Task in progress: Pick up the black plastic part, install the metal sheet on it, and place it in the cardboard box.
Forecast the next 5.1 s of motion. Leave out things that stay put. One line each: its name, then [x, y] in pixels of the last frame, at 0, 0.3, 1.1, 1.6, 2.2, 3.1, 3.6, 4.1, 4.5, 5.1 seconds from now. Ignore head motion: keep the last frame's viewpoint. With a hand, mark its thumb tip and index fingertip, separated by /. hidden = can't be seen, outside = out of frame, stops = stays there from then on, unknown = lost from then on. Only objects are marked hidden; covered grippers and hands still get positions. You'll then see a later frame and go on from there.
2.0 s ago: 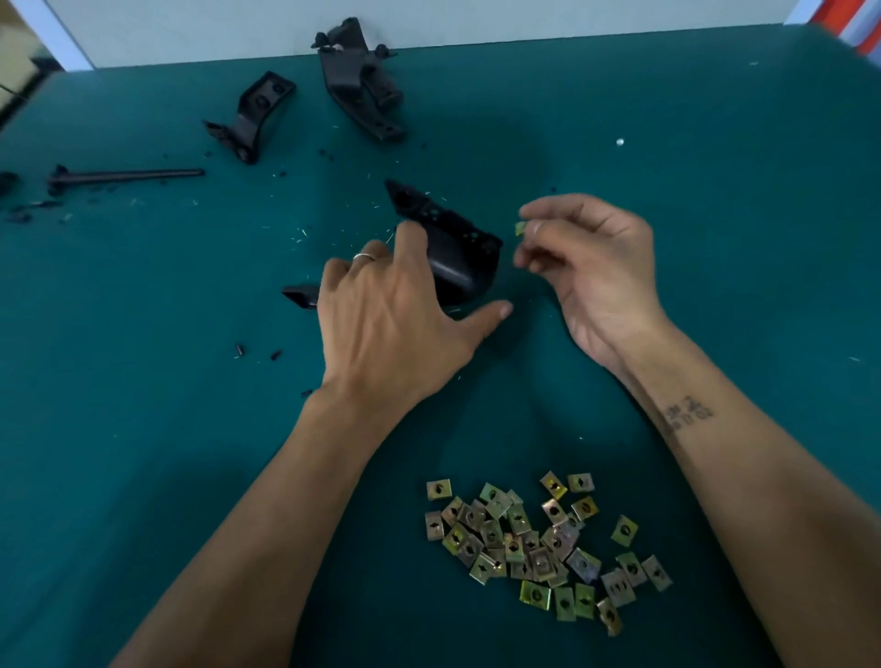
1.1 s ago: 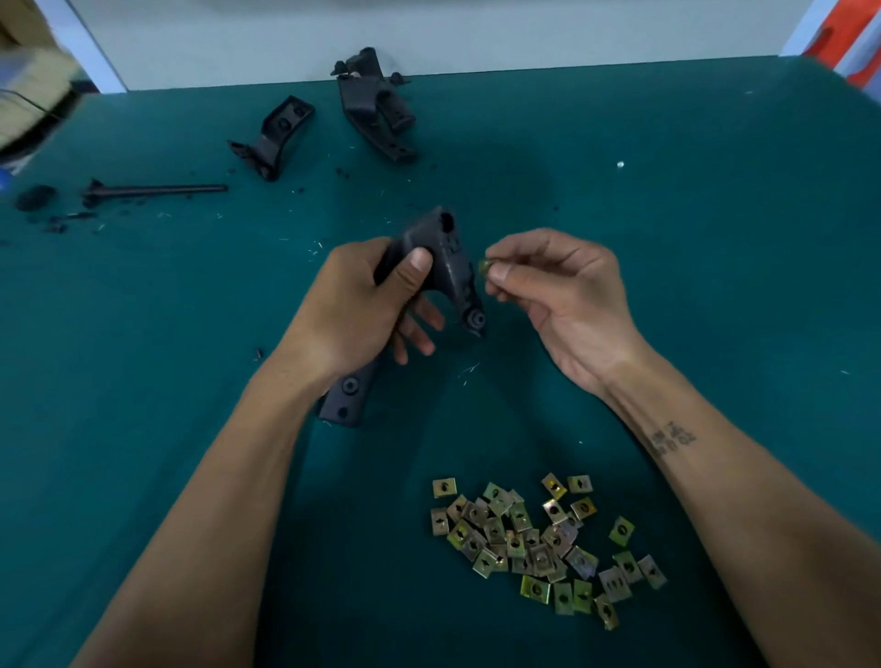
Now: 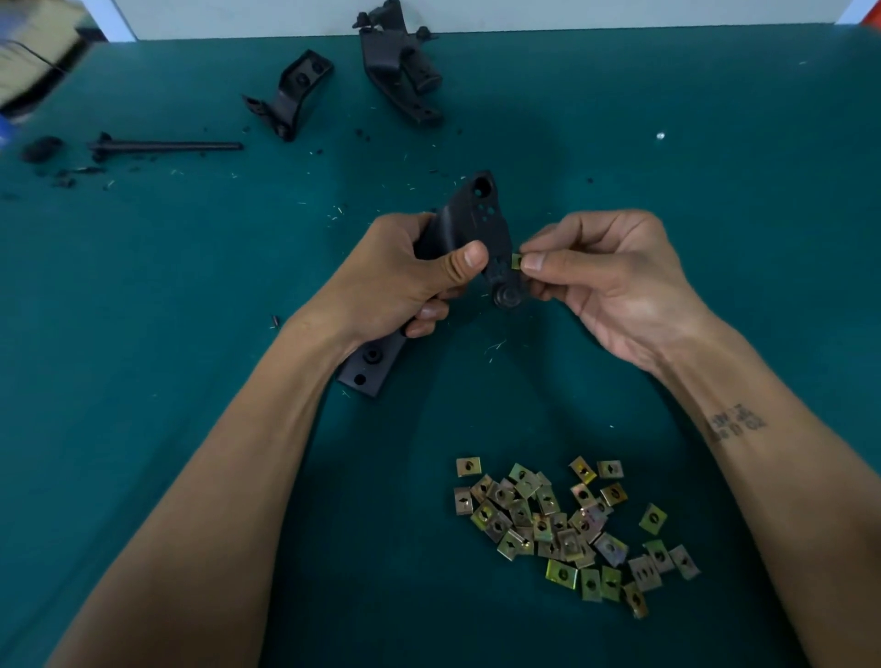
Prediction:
black angled plastic bracket: [454, 237] [461, 243] [474, 263] [470, 264] [472, 276] [476, 276] [477, 272] [478, 254] [484, 255] [488, 260]
yellow-green metal clip: [518, 260] [524, 269] [530, 300] [520, 305] [515, 322] [523, 319] [521, 318] [525, 295] [525, 297] [530, 304]
dull brass metal clip: [610, 468] [610, 468] [610, 468] [610, 468] [610, 468] [611, 471] [582, 375] [557, 286] [537, 220] [538, 241]
left hand: [494, 236]/[461, 265] [499, 250]/[467, 264] [497, 282]/[486, 299] [490, 281]/[485, 304] [488, 298]/[504, 316] [510, 298]/[477, 306] [510, 299]/[478, 313] [485, 237]/[489, 294] [487, 241]/[497, 279] [503, 246]/[480, 291]
right hand: [525, 271]/[530, 262] [536, 281]/[539, 268] [545, 312]/[534, 292] [527, 318]/[528, 306] [528, 337]/[491, 348] [634, 506]/[604, 474] [596, 414]/[582, 422] [533, 231]/[527, 231] [548, 224]/[548, 212] [550, 239]/[553, 233]

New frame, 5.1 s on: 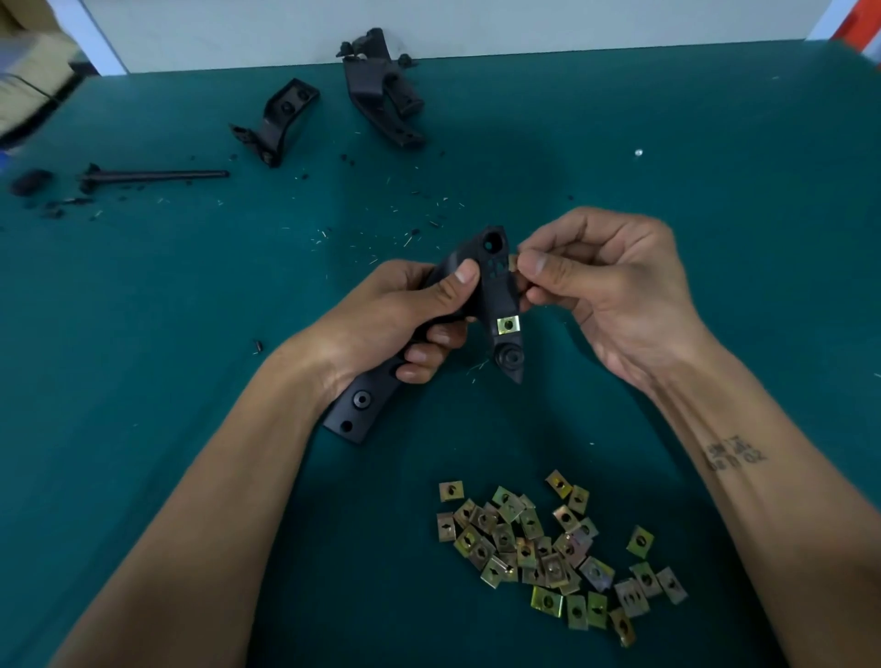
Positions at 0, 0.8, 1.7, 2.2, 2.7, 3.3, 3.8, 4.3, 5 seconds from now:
black angled plastic bracket: [465, 282] [476, 325] outside hidden hidden hidden hidden hidden hidden
black angled plastic bracket: [372, 99] [372, 99] [372, 99] [372, 99] [372, 99] [355, 104] [410, 227] [419, 326] [456, 362]
yellow-green metal clip: [508, 325] [510, 397] hidden hidden hidden hidden hidden hidden hidden
dull brass metal clip: [515, 262] [517, 335] outside hidden hidden hidden hidden hidden hidden
left hand: [478, 269]/[460, 312] [494, 332]/[480, 381] unknown
right hand: [524, 261]/[528, 255] [532, 337]/[494, 315] outside unknown

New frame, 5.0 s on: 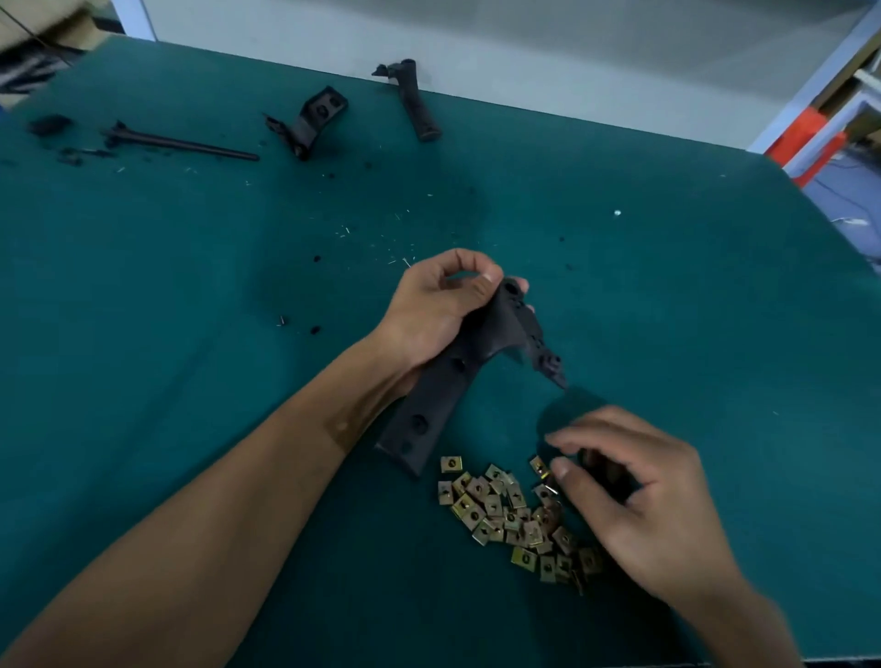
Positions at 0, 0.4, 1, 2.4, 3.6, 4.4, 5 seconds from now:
black angled plastic bracket: [468, 355] [464, 350] [438, 322] [459, 306] [488, 333] [488, 332] [470, 341]
shiny gold metal clip: [540, 467] [534, 468] hidden [525, 308] [531, 357] [511, 354] [515, 366]
brass metal clip: [555, 481] [555, 481] [555, 481] [555, 481] [555, 481] [555, 481] [550, 421]
left hand: [493, 282]/[493, 288] [494, 270]/[488, 283] [469, 244]/[458, 257] [477, 263]/[482, 296] [513, 333]/[526, 325] [500, 334]/[499, 338] [505, 326]/[507, 334]
right hand: [554, 451]/[548, 442] [527, 469]/[540, 470] [517, 329]/[503, 330] [528, 310]/[531, 301] [545, 364]/[537, 331] [540, 420]/[536, 406] [552, 428]/[554, 427]

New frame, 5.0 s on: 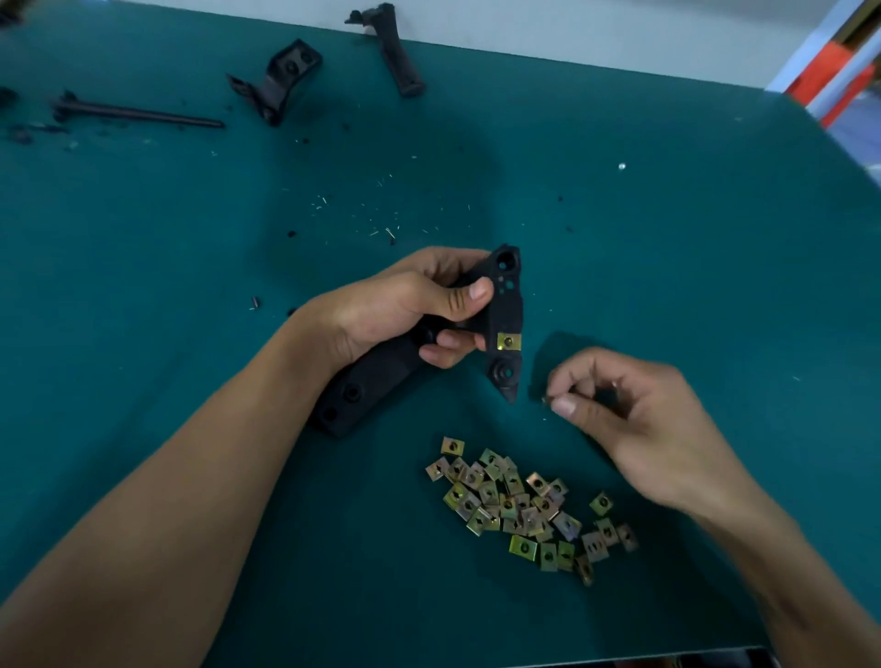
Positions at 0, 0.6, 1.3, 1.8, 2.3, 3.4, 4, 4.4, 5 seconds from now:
black angled plastic bracket: [440, 320] [441, 315] [444, 315] [445, 316] [452, 313] [450, 312] [451, 305] stops
shiny gold metal clip: [508, 342] [509, 341] [508, 340] [509, 338] [512, 332] [514, 331] [519, 322] stops
brass metal clip: [548, 399] [529, 269] [527, 275] [522, 290] hidden [529, 262] [529, 265] [524, 260] [515, 259]
left hand: [495, 298]/[498, 307] [492, 282]/[509, 299] [488, 282]/[503, 301] [491, 280]/[509, 300] [497, 277]/[502, 306] [493, 276]/[506, 286] [493, 270]/[497, 289] [494, 266]/[502, 278] [484, 265]/[489, 287]
right hand: [551, 406]/[553, 406] [527, 285]/[533, 277] [527, 285]/[535, 272] [519, 307]/[508, 288] [516, 293]/[498, 265] [538, 269]/[533, 250] [533, 267]/[536, 267] [532, 269]/[527, 268] [554, 267]/[522, 266]

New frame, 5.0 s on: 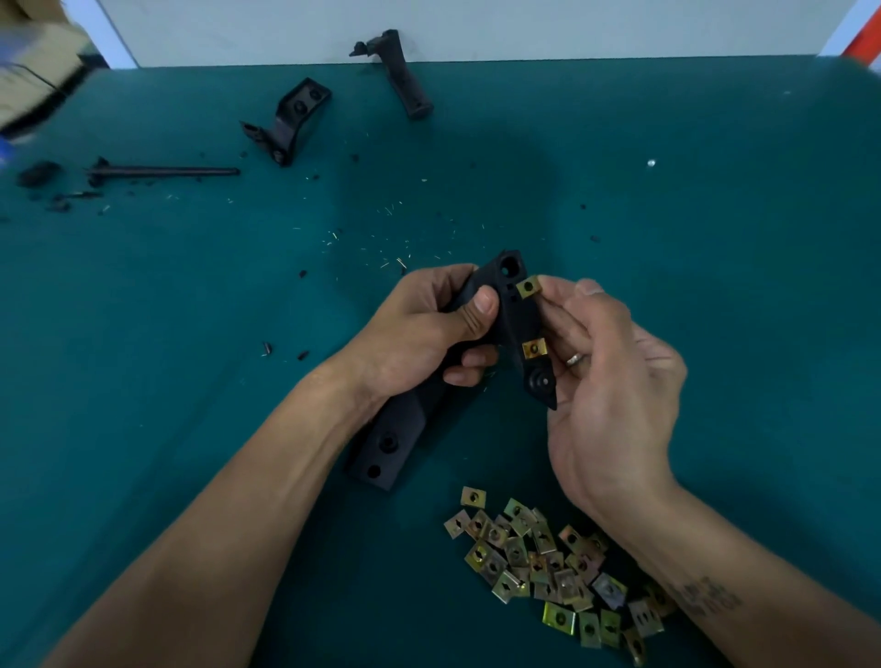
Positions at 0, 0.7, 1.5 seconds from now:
black angled plastic bracket: [457, 337] [454, 340] outside
shiny gold metal clip: [534, 348] [530, 340] outside
brass metal clip: [527, 287] [509, 284] outside
left hand: [495, 294]/[505, 316] [492, 285]/[502, 302] outside
right hand: [573, 292]/[536, 295] [547, 300]/[510, 301] outside

